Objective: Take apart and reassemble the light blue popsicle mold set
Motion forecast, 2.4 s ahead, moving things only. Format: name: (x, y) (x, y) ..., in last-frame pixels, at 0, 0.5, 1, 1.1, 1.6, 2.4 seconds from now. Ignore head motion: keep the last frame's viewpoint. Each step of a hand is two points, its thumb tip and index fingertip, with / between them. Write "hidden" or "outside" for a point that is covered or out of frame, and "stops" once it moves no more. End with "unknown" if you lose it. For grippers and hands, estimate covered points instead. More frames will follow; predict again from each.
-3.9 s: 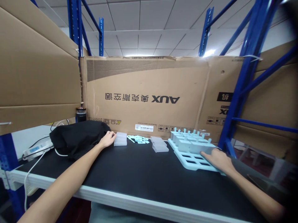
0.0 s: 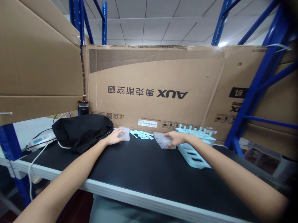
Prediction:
translucent popsicle mold cup: (165, 140) (131, 128) (123, 128) stops
left hand: (126, 139)/(125, 135) (119, 128)/(119, 129) (119, 128)/(119, 130) (119, 129)/(120, 131) (120, 130)/(120, 130) (120, 134)/(120, 132)
right hand: (169, 147)/(164, 138) (130, 133)/(131, 123) (124, 129)/(124, 127) (125, 129)/(125, 127) (124, 129)/(125, 127) (169, 124)/(168, 122)

